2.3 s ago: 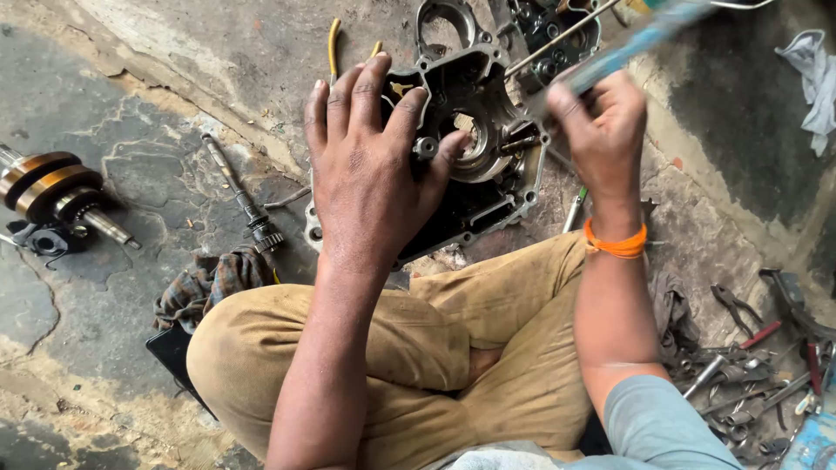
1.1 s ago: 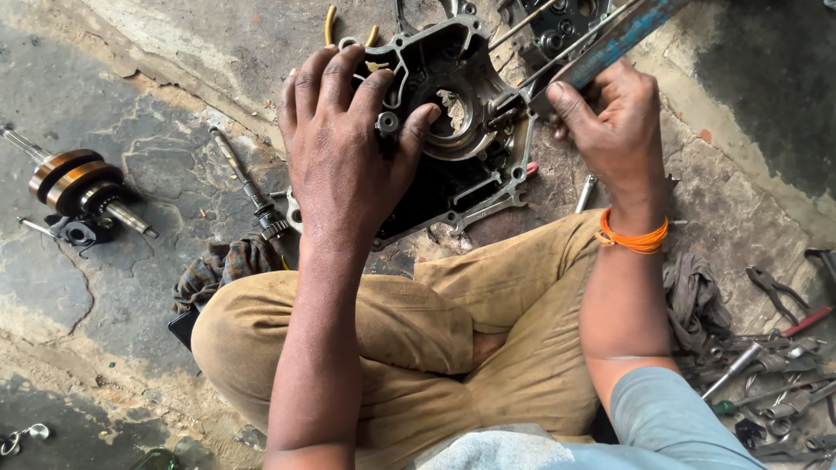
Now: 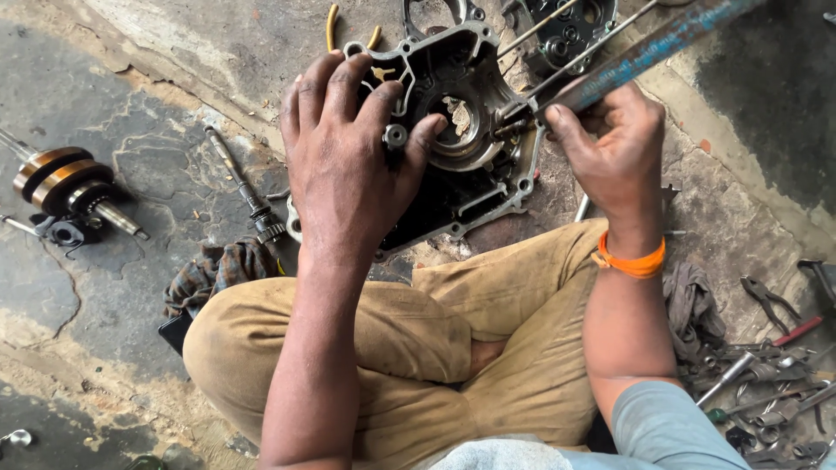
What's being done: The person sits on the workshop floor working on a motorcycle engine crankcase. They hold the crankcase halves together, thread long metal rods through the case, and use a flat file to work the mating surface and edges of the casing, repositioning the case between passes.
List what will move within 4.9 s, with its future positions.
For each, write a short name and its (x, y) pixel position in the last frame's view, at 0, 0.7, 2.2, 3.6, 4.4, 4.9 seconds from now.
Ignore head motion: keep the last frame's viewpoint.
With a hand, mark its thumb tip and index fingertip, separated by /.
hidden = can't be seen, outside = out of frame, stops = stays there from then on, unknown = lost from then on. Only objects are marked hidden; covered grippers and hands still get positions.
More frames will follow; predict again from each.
crankcase half with gears: (438, 141) (433, 135) (425, 142) (423, 147) (422, 148) (434, 140)
long flat blue metal blade: (653, 50) (662, 43) (647, 41) (642, 41) (635, 55) (630, 53)
left hand: (436, 122)/(391, 83) (431, 120)/(388, 86) (431, 125)/(388, 86) (431, 126)/(384, 91) (432, 130)/(386, 90) (424, 107)/(386, 71)
right hand: (554, 105)/(561, 107) (556, 102)/(565, 112) (552, 102)/(557, 102) (556, 105)/(561, 102) (545, 111)/(552, 111) (542, 112)/(543, 111)

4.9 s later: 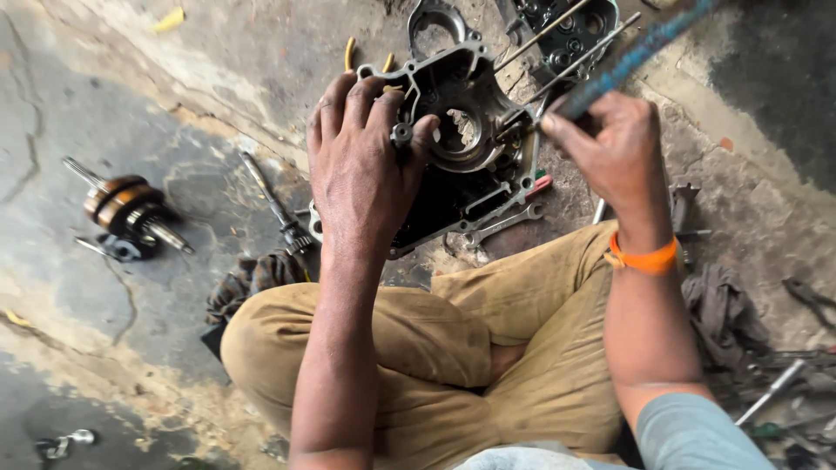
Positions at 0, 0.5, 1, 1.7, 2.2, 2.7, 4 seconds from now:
long flat blue metal blade: (634, 55) (590, 72) (601, 89) (610, 90) (610, 83) (592, 83) (633, 160)
left hand: (430, 120)/(395, 91) (429, 113)/(393, 82) (426, 113)/(393, 84) (424, 114)/(392, 83) (422, 111)/(386, 81) (428, 116)/(393, 83) (358, 87)/(326, 61)
right hand: (551, 119)/(553, 118) (532, 152)/(537, 151) (541, 134)/(548, 147) (548, 124)/(550, 130) (551, 124)/(550, 129) (550, 129)/(546, 134) (521, 183)/(516, 194)

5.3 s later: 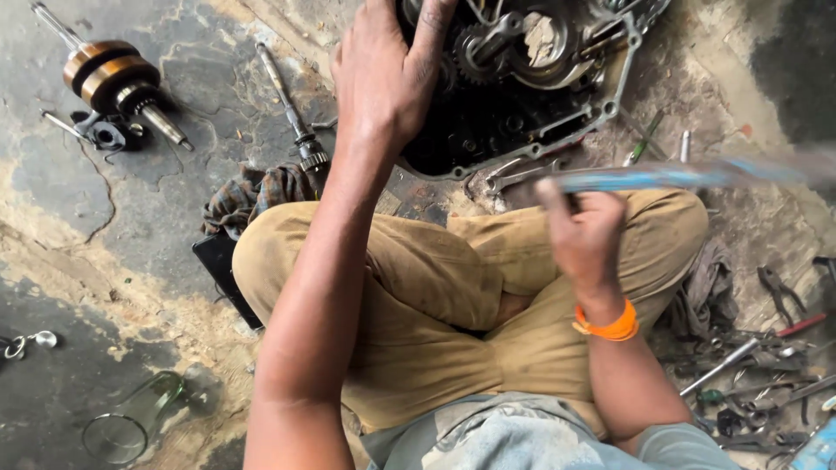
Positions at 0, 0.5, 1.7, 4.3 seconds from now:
crankcase half with gears: (509, 72) (512, 75) (498, 47) (498, 47)
long flat blue metal blade: (679, 175) (673, 137) (619, 120) (675, 53)
left hand: outside outside outside (386, 368)/(353, 359)
right hand: (544, 182)/(546, 205) (552, 143)/(549, 176) (481, 145)/(496, 193) (570, 128)/(576, 132)

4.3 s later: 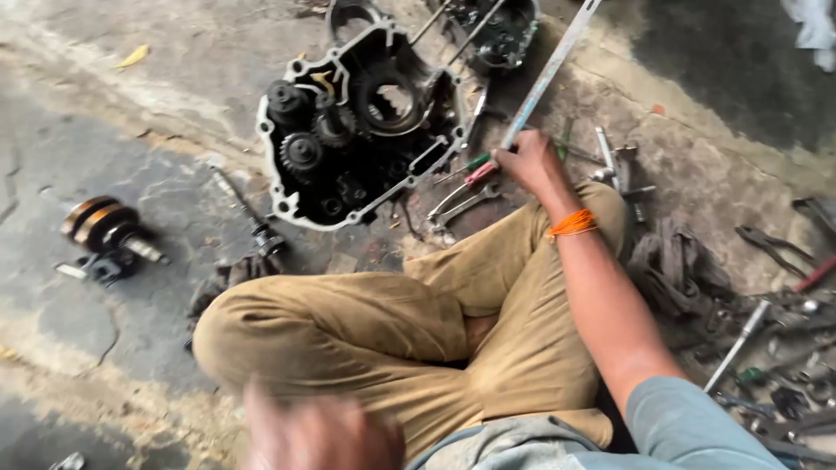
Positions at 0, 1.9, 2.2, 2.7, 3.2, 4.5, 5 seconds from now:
crankcase half with gears: (359, 131) (249, 107) (228, 126) (366, 123) (167, 119) (171, 142) (183, 148)
long flat blue metal blade: (551, 68) hidden (517, 119) stops
left hand: (353, 394)/(322, 393) (112, 229)/(162, 163) (124, 226)/(175, 161) (180, 180)/(244, 122) outside/(72, 125) (101, 185)/(97, 198) (90, 185)/(125, 172)

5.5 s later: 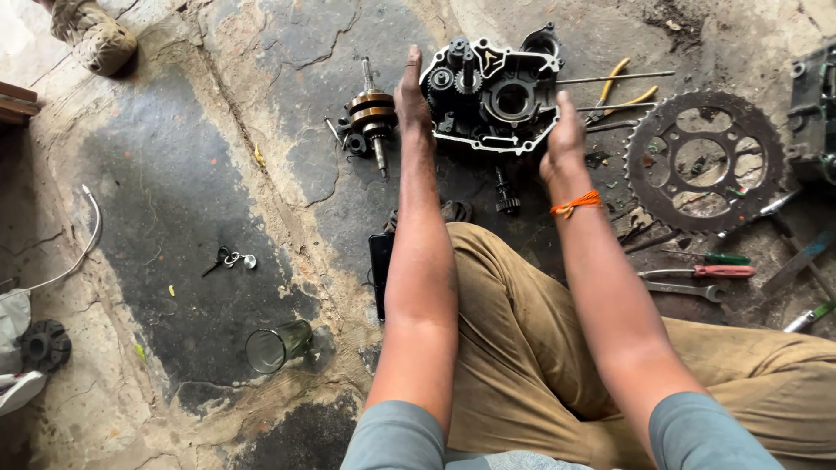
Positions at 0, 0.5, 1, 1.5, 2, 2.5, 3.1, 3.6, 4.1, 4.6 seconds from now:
crankcase half with gears: (494, 98) (486, 93) (474, 94) (462, 90) (459, 88) (474, 95) stops
black crankcase half with green gasket: (815, 117) (815, 117) (815, 117) (833, 142) outside (806, 120) (723, 146) (730, 147) (756, 184) (809, 181)
left hand: (414, 53)/(421, 59) (443, 33)/(425, 47) (599, 95)/(568, 85) (579, 77)/(567, 93) (583, 74)/(570, 94) (562, 66)/(607, 47) (609, 101)/(607, 105) (616, 113)/(607, 105) (658, 141)/(602, 151) (712, 215)/(703, 176)
right hand: (565, 91)/(553, 93) (542, 239)/(538, 215) outside outside/(832, 205) outside outside (790, 146)/(802, 138) (789, 213)/(795, 216) (740, 255)/(748, 244) (758, 284)/(768, 289)

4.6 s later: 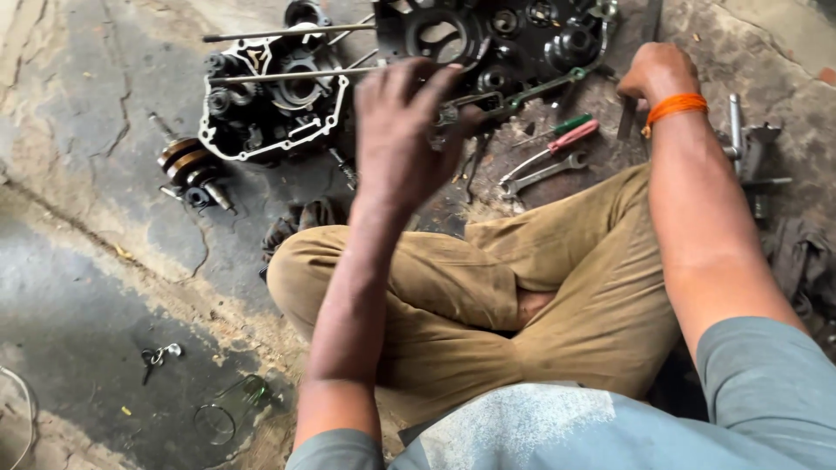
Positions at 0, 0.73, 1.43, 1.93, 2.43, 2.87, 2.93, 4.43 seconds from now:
black crankcase half with green gasket: (494, 46) (494, 46) (465, 22) stops
long flat blue metal blade: (647, 46) (649, 39) (654, 28) (674, 20) (695, 16) (689, 17) (669, 28) (664, 39)
left hand: (473, 103)/(447, 68) (465, 123)/(377, 16) (471, 139)/(353, 39) (468, 142)/(354, 46) (469, 142)/(354, 52) (470, 141)/(355, 50) (470, 140)/(354, 50) (471, 144)/(361, 54)

